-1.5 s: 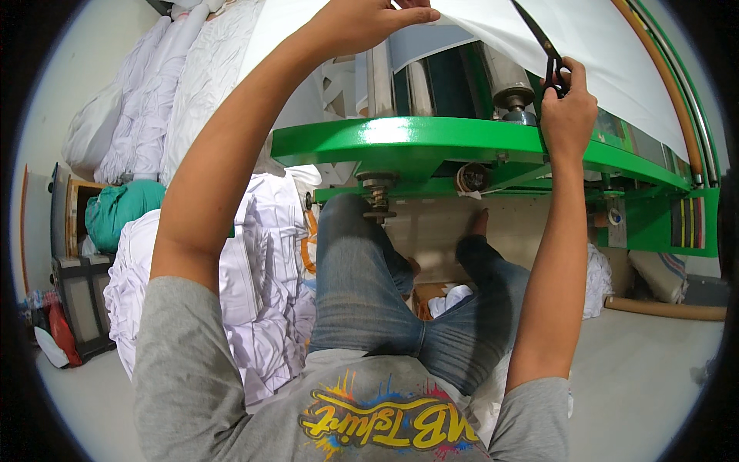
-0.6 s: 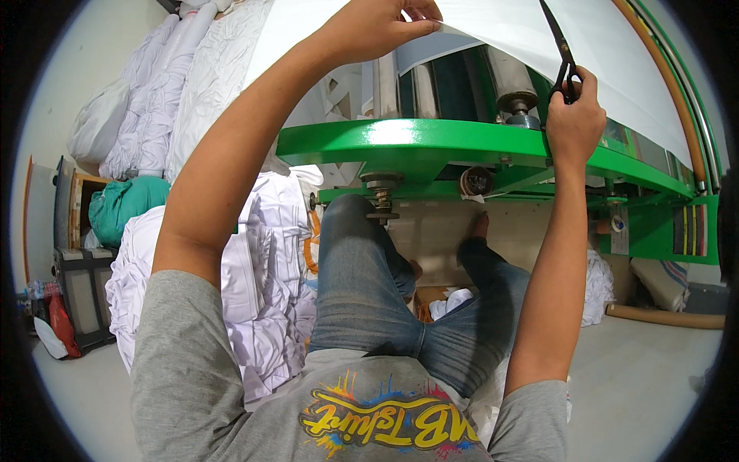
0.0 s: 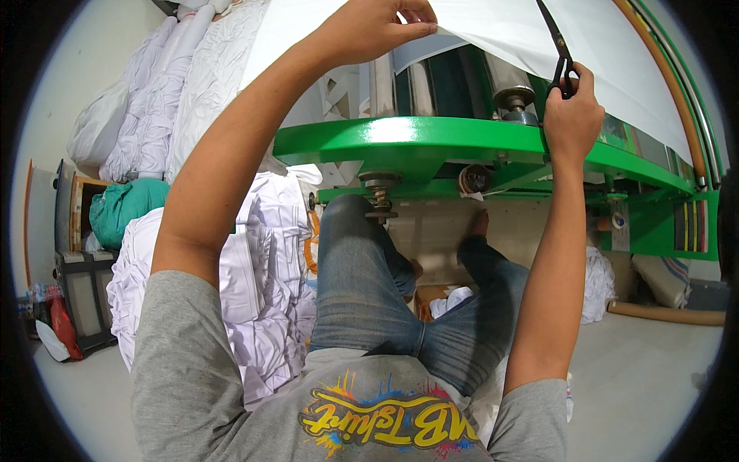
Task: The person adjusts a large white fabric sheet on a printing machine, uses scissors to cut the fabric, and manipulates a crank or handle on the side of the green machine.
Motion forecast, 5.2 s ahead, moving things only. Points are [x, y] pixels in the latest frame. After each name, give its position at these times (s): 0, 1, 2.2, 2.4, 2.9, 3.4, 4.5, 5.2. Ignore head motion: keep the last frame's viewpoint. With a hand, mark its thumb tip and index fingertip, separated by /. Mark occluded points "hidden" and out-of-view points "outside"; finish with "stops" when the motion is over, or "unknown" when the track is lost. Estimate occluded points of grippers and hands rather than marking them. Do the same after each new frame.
large white fabric sheet: [502, 20] [497, 15] [494, 17] [493, 20] [497, 23] [492, 22] [485, 30] [488, 14]
left hand: [433, 26]/[425, 23] [430, 29]/[424, 27] [432, 34]/[433, 30] [433, 32]/[437, 28] [430, 33]/[434, 29] [430, 34]/[434, 30] [417, 70]/[428, 48] [407, 52]/[418, 46]
right hand: [561, 87]/[571, 67] [566, 88]/[579, 70] [563, 89]/[574, 67] [563, 89]/[573, 67] [557, 79]/[575, 65] [545, 78]/[565, 69] stops

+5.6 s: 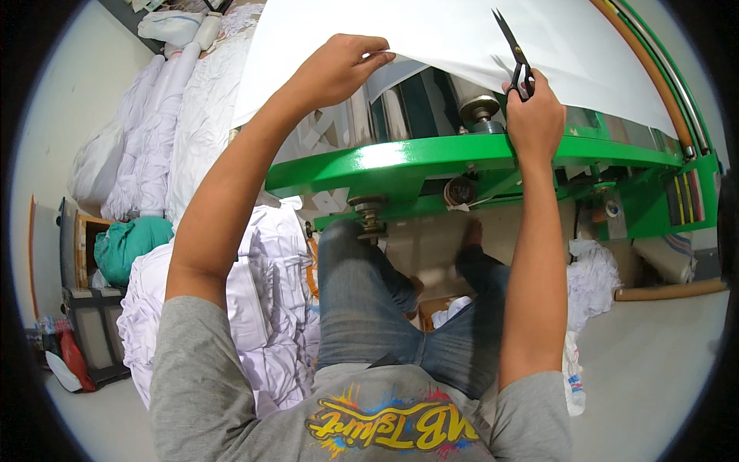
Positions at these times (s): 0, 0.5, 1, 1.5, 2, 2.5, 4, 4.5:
left hand: [391, 56]/[386, 52] [391, 47]/[385, 41] [397, 49]/[392, 43] [397, 49]/[391, 44] [400, 52]/[397, 47] [401, 56]/[398, 52] [406, 64]/[405, 59] [402, 62]/[405, 58]
right hand: [511, 84]/[531, 73] [516, 86]/[535, 67] [528, 90]/[536, 67] [531, 90]/[542, 65] [531, 89]/[540, 64] [520, 84]/[535, 66] [522, 91]/[533, 67] [524, 91]/[532, 65]

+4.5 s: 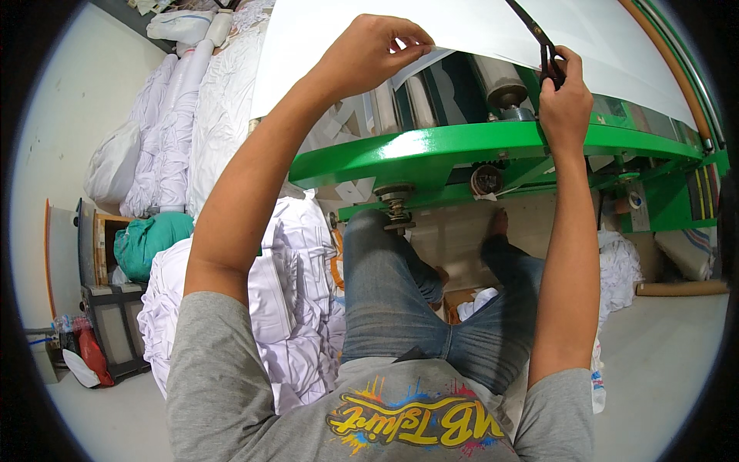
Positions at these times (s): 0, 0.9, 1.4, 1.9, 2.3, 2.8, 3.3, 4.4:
left hand: [426, 47]/[429, 43] [426, 56]/[423, 53] [427, 57]/[422, 54] [431, 68]/[422, 57] [412, 83]/[408, 70] [415, 49]/[414, 45] [416, 44]/[421, 43] [420, 64]/[424, 62]
right hand: [550, 77]/[557, 50] [549, 76]/[554, 51] [548, 77]/[553, 51] [549, 76]/[554, 51] [548, 76]/[554, 52] [542, 77]/[549, 52] [533, 72]/[545, 53] [531, 69]/[549, 54]

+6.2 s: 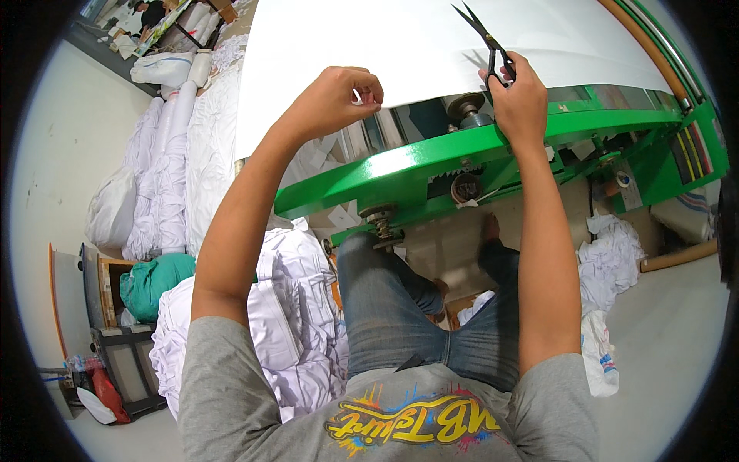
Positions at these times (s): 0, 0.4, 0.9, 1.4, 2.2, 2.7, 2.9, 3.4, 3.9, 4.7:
black scissors: [491, 44] [493, 44] [492, 45] [483, 48] [481, 54] [480, 58] [482, 59] [479, 57] [484, 51] [495, 47]
large white fabric sheet: [421, 44] [421, 44] [415, 41] [411, 40] [410, 39] [410, 42] [411, 45] [408, 41] [403, 38] [383, 17]
left hand: [377, 105]/[376, 102] [382, 115]/[371, 106] [364, 125]/[385, 75] [375, 114]/[397, 101] [383, 112]/[398, 100] [388, 116]/[400, 102] [397, 122]/[404, 95] [387, 134]/[404, 84] [385, 79]/[386, 74] [398, 66]/[398, 57]
right hand: [486, 71]/[508, 56] [486, 72]/[508, 58] [487, 74]/[508, 57] [491, 78]/[498, 55] [490, 82]/[495, 62] [499, 86]/[497, 69] [501, 86]/[497, 69] [495, 84]/[496, 66] [497, 76]/[503, 57] [503, 73]/[510, 55]

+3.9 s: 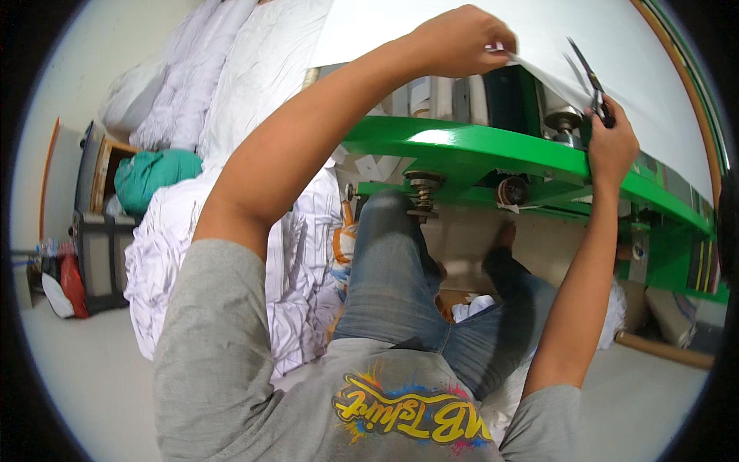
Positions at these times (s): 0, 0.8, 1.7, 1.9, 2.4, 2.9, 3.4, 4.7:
black scissors: [595, 83] [605, 85] stops
large white fabric sheet: [543, 32] [536, 4] [549, 20] [549, 23] [550, 30] [552, 35] [547, 42] [543, 3]
left hand: [509, 57]/[508, 53] [530, 53]/[529, 46] [522, 61]/[521, 56] [516, 58]/[517, 55] [515, 57]/[517, 56] [515, 63]/[517, 62] [504, 74]/[505, 59] [516, 31]/[507, 28]

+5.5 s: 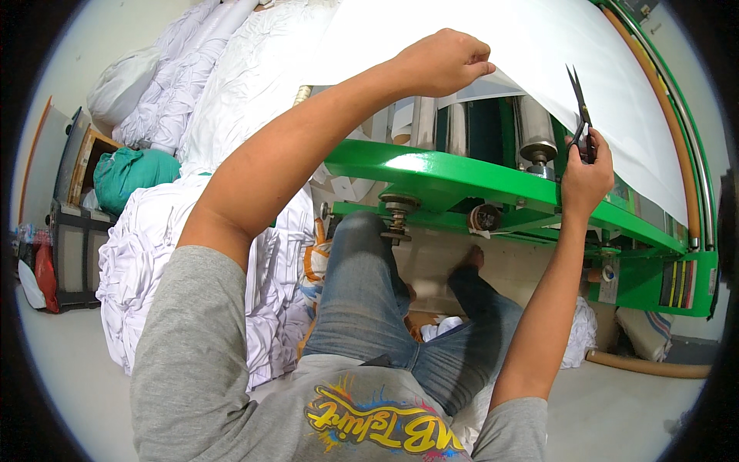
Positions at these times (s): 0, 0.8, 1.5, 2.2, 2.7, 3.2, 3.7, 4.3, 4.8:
large white fabric sheet: [520, 40] [523, 40] [525, 44] [526, 43] [522, 44] [522, 44] [522, 47] [532, 73] [537, 79]
left hand: [492, 67]/[473, 66] [496, 76]/[482, 73] [488, 78]/[481, 75] [489, 84]/[481, 79] [489, 89]/[482, 85] [487, 90]/[481, 86] [488, 91]/[482, 88] [481, 83]/[473, 80] [482, 81]/[478, 76]

